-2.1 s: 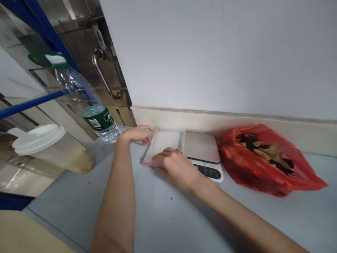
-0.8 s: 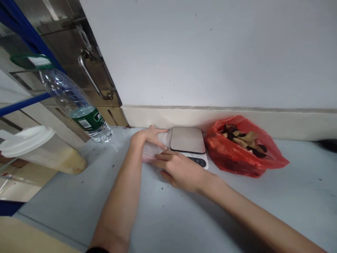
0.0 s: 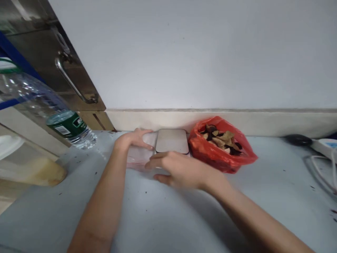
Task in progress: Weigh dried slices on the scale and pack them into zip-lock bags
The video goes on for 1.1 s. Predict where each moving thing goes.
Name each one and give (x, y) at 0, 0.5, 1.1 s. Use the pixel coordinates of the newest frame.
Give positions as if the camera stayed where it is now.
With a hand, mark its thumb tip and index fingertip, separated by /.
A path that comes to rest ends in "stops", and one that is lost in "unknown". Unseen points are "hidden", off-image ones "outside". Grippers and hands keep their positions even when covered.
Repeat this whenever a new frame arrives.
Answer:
left hand: (153, 148)/(151, 130) (171, 136)/(172, 131) (161, 137)/(164, 137)
right hand: (157, 175)/(146, 172) (220, 143)/(215, 142) (204, 137)/(198, 138)

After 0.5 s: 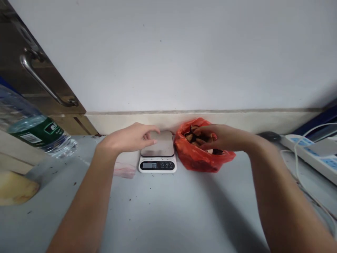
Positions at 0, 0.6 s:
left hand: (154, 140)/(157, 134) (145, 142)/(149, 141)
right hand: (203, 144)/(198, 143) (185, 140)/(181, 141)

